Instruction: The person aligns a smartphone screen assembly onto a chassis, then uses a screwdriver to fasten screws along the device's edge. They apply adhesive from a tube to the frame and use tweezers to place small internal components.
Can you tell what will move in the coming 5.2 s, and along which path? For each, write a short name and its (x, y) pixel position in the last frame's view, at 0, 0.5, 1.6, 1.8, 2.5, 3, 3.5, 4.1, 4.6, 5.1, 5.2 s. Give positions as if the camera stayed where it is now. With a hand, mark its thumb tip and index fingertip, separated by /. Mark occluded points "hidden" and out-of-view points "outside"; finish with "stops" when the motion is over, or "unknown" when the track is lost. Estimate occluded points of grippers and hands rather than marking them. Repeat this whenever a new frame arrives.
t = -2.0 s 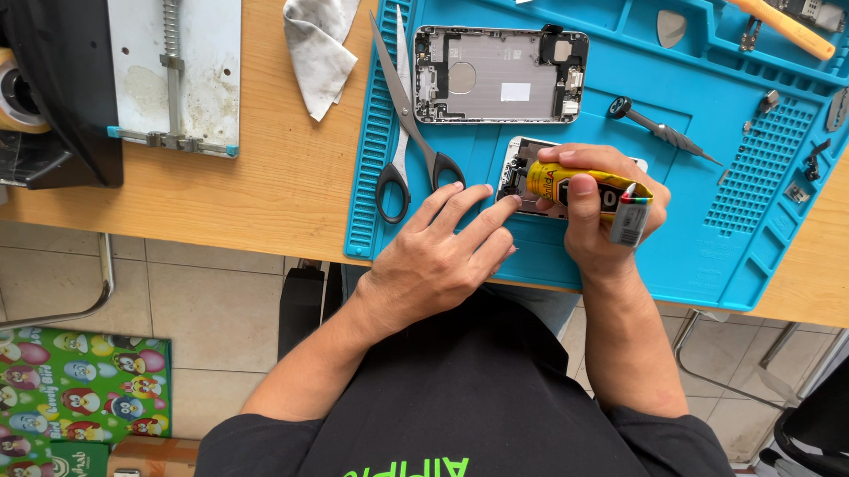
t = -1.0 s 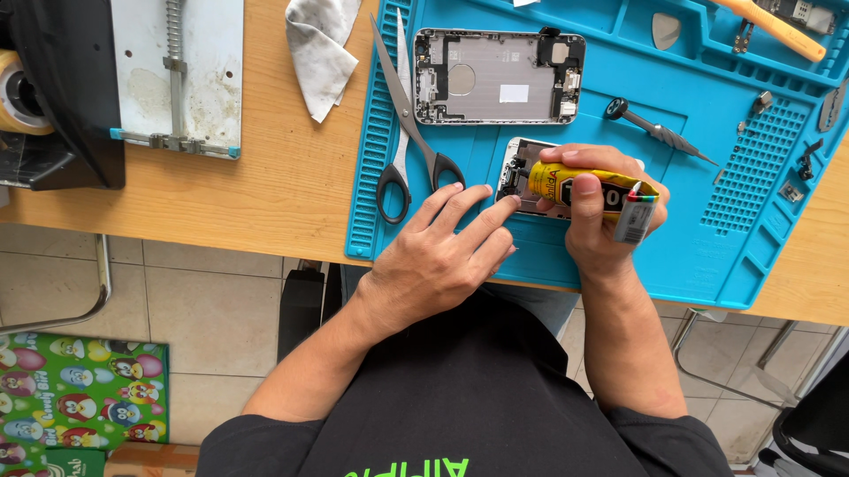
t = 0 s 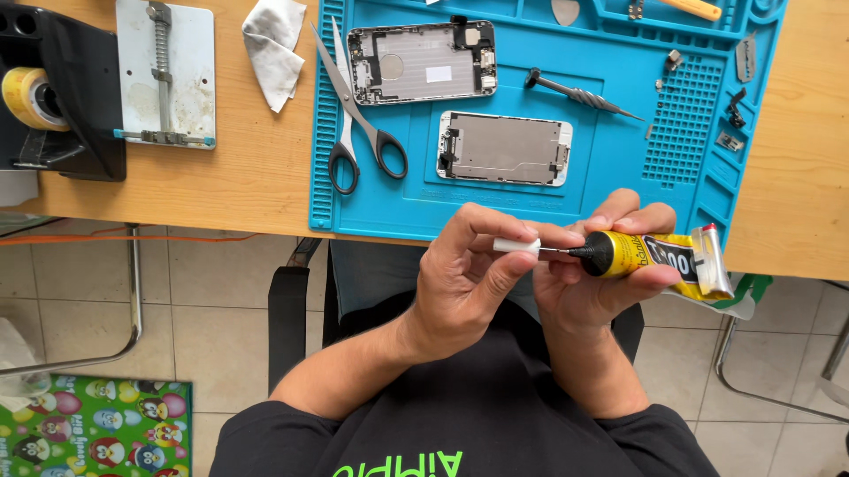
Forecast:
yellow T-700 glue tube: (654, 258) (674, 274) (541, 160) (542, 159) (582, 156) (594, 164) (634, 241) (625, 269) (263, 103) (244, 104) (244, 104)
small white glue cap: (517, 246) (538, 261) hidden hidden hidden (440, 197) (501, 238) (526, 256) (229, 176) (265, 172) (265, 172)
white phone screen assembly: (504, 148) (504, 148) (504, 148) (504, 148) (504, 148) (504, 148) (504, 148) (504, 148) (504, 148) (517, 159) (534, 144)
left hand: (525, 264)/(531, 240) (557, 284)/(558, 262) (446, 184)/(447, 186) (449, 188)/(451, 190) (451, 191)/(444, 194) (434, 180)/(437, 173) (505, 242)/(506, 231) (551, 265)/(546, 254) (290, 141)/(248, 115) (296, 151)/(254, 128) (376, 175)/(330, 139)
right hand: (668, 281)/(623, 233) (689, 297)/(644, 248) (494, 140)/(496, 135) (498, 141)/(498, 136) (569, 146)/(555, 137) (620, 166)/(560, 148) (677, 262)/(601, 219) (648, 279)/(599, 241) (508, 167)/(524, 98) (528, 157)/(533, 141) (554, 156)/(550, 141)

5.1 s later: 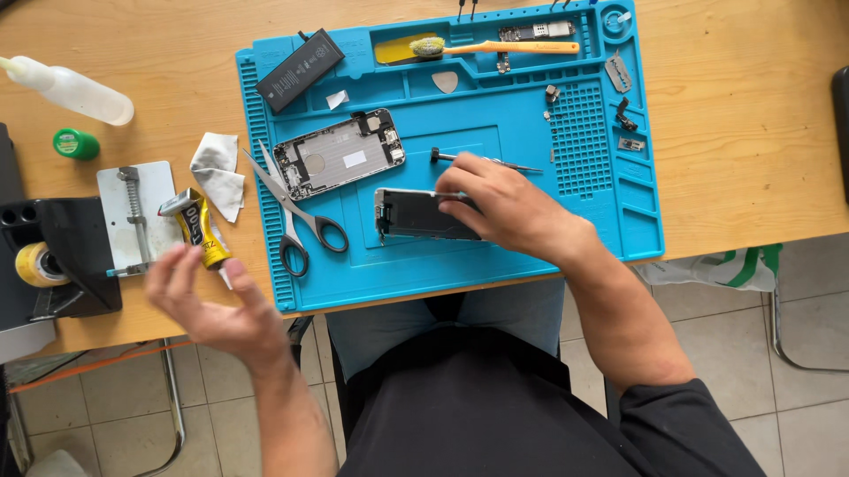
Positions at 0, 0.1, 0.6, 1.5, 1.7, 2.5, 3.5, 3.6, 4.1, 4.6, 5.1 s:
white phone screen assembly: (430, 215) (431, 203) (406, 243) (411, 234) stops
metal tweezers: hidden hidden hidden hidden outside (636, 208) (655, 238) (646, 240) (632, 243) (525, 193) (486, 183)
left hand: (233, 261)/(197, 252) (301, 263)/(255, 245) (410, 260)/(347, 204) (359, 235)/(346, 215) (357, 235)/(344, 213) (434, 224)/(436, 208) (553, 217)/(551, 219) (538, 228)/(536, 227) (516, 237)/(513, 238) (364, 191)/(361, 167) (382, 202)/(385, 190)
right hand: (442, 209)/(440, 197) (455, 206)/(446, 196) (507, 176)/(505, 172) unknown

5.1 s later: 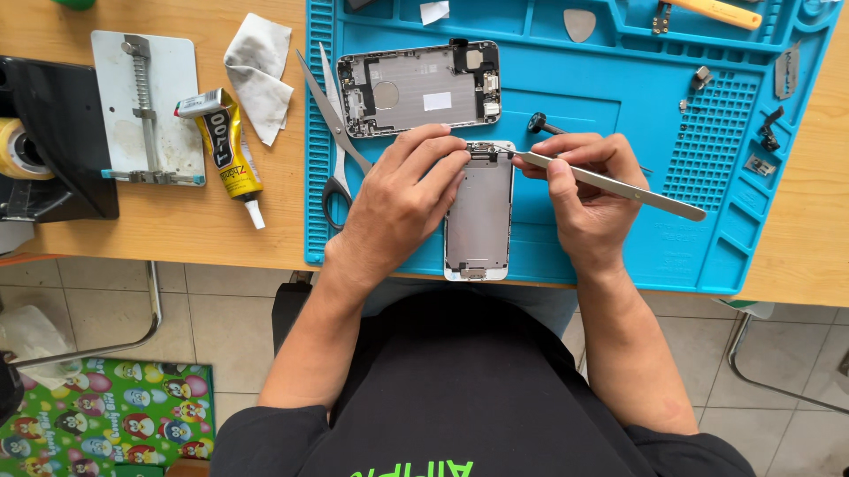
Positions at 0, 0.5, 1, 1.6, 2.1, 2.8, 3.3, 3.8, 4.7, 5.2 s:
metal tweezers: (606, 184) (595, 184) (591, 189) (606, 160) (592, 166) (591, 171) (587, 173) (583, 174) (581, 179) (590, 161)
right hand: (551, 155)/(559, 161) (538, 158)/(548, 162) (537, 162)/(546, 166) (538, 152)/(552, 145) (526, 156)/(537, 148) (525, 159)/(536, 152) (525, 160)/(535, 153) (518, 160)/(528, 154) (513, 159)/(524, 157) (521, 155)/(535, 149)

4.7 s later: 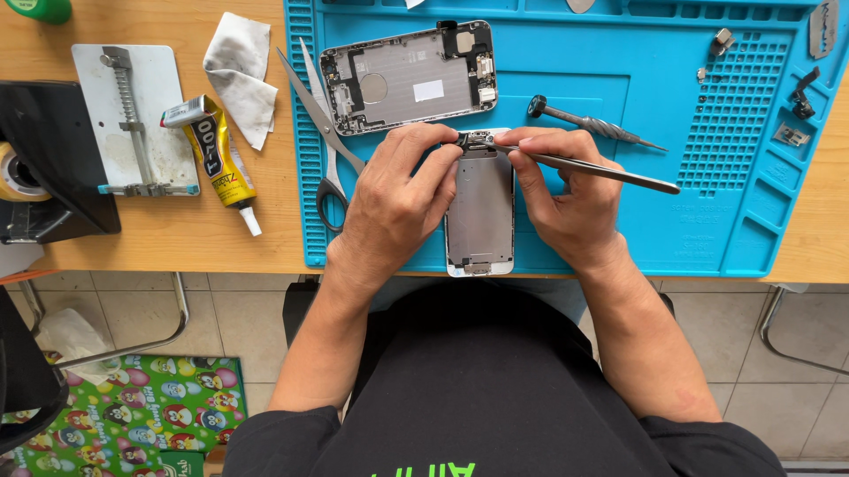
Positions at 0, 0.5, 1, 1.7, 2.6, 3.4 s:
metal tweezers: (584, 167) (593, 147) (599, 157) (595, 164) (661, 188) (738, 269)
left hand: (454, 160)/(461, 150) (450, 161)/(468, 142) (460, 153)/(472, 137) (460, 155)/(471, 136) (456, 155)/(464, 125) (450, 152)/(463, 134)
right hand: (510, 149)/(521, 146) (519, 145)/(533, 137) (528, 146)/(541, 140) (528, 148)/(537, 143) (602, 162)/(618, 151) (726, 254)/(731, 218)

